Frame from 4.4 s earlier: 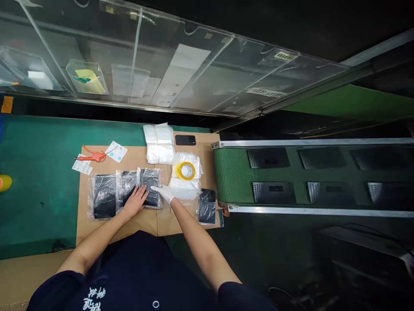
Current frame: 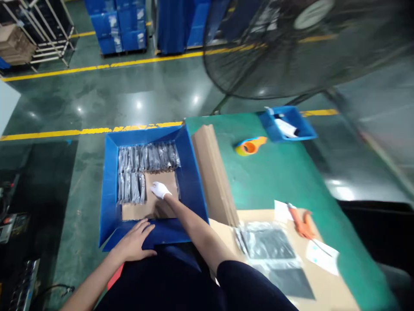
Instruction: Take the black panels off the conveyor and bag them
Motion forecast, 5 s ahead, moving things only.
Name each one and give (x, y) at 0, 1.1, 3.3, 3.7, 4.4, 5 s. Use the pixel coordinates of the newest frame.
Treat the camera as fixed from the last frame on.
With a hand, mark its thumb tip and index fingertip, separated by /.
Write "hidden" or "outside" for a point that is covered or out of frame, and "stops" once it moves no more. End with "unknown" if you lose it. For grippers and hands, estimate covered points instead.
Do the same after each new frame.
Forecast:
stack of bagged black panels: (285, 278) (284, 280) (283, 268) (309, 293) outside (304, 310)
stack of bagged black panels: (268, 243) (268, 243) (269, 261) (295, 287) (296, 306) (290, 304)
left hand: (153, 254)/(156, 227) (259, 277)/(282, 283) (314, 282)/(298, 259) outside/(314, 283) outside/(324, 295) outside/(319, 295)

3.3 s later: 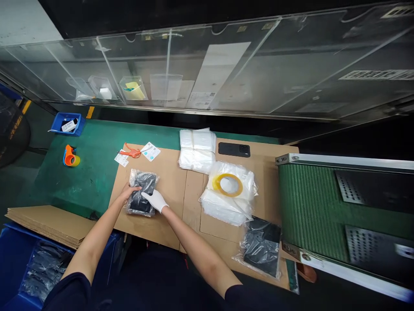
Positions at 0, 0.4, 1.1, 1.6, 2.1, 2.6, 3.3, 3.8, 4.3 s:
stack of bagged black panels: (142, 193) (149, 193) (152, 205) (151, 208) (151, 205) (152, 204) (150, 205) (149, 204) (144, 203)
stack of bagged black panels: (140, 198) (149, 195) (153, 207) (152, 209) (153, 207) (153, 206) (152, 208) (151, 207) (148, 204)
left hand: (142, 187)/(139, 181) (147, 196)/(144, 187) (150, 217)/(145, 189) (150, 219)/(146, 192) (150, 216)/(145, 189) (153, 214)/(146, 189) (150, 218)/(145, 193) (149, 213)/(144, 193) (144, 207)/(141, 195)
right hand: (141, 194)/(142, 191) (149, 199)/(150, 187) (157, 209)/(159, 190) (158, 206)/(157, 190) (157, 195)/(150, 192) (153, 200)/(151, 187) (156, 195)/(149, 191) (152, 196)/(149, 194) (147, 212)/(145, 199)

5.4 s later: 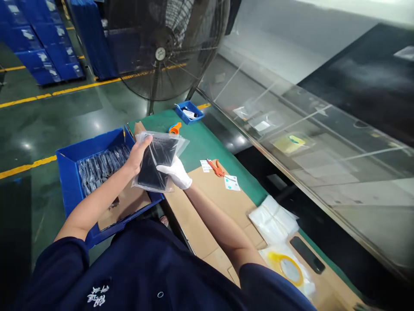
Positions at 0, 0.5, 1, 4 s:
stack of bagged black panels: (157, 162) (121, 178) (131, 185) hidden
stack of bagged black panels: (157, 164) (121, 179) (132, 187) hidden
left hand: (151, 136)/(155, 138) (107, 161)/(112, 166) (104, 207)/(107, 207) (212, 257)/(212, 254)
right hand: (155, 166)/(160, 148) (123, 176)/(123, 173) (130, 183)/(132, 182) (276, 302)/(271, 299)

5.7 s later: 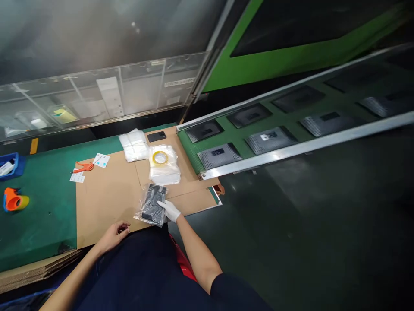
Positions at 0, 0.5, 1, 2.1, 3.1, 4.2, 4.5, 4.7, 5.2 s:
black panel in clear bag: (153, 205) (104, 189) stops
perforated black panel: (219, 155) (219, 155) (219, 155) (221, 164) (196, 203) (178, 200) stops
clear plastic bag: hidden hidden hidden hidden (165, 167) (158, 193) (156, 195) (157, 197) (163, 198)
left hand: (130, 229)/(131, 227) (106, 247)/(107, 247) (147, 223)/(144, 223) (159, 160)/(155, 160) (164, 171)/(165, 170) (163, 183)/(162, 184) (162, 183)/(161, 184) (160, 184)/(160, 184) (161, 188)/(164, 183)
right hand: (156, 201)/(154, 201) (104, 186)/(107, 185) (197, 158)/(197, 153) (238, 163)/(242, 169) (209, 206)/(211, 210) (186, 194)/(185, 197) unknown

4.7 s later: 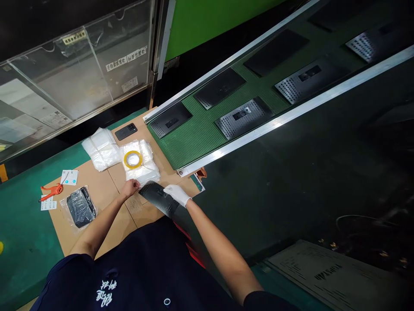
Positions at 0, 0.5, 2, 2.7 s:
perforated black panel: (159, 199) (158, 198) (151, 184) (133, 160)
clear plastic bag: (138, 202) (144, 204) (148, 186) (132, 162)
left hand: (139, 187)/(140, 187) (140, 193)/(142, 186) (138, 181)/(142, 176) (125, 171)/(128, 173)
right hand: (164, 190)/(164, 193) (164, 190)/(163, 194) (161, 177)/(159, 179) (171, 181)/(170, 177)

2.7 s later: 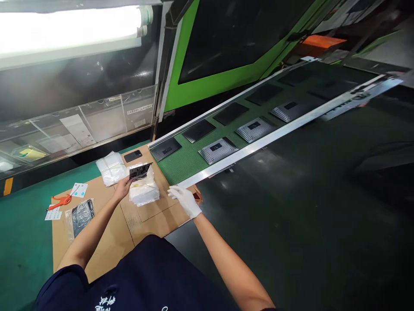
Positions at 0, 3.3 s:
perforated black panel: (140, 172) (111, 211)
clear plastic bag: (138, 174) (111, 212)
left hand: (133, 178)/(134, 182) (99, 222)/(98, 226)

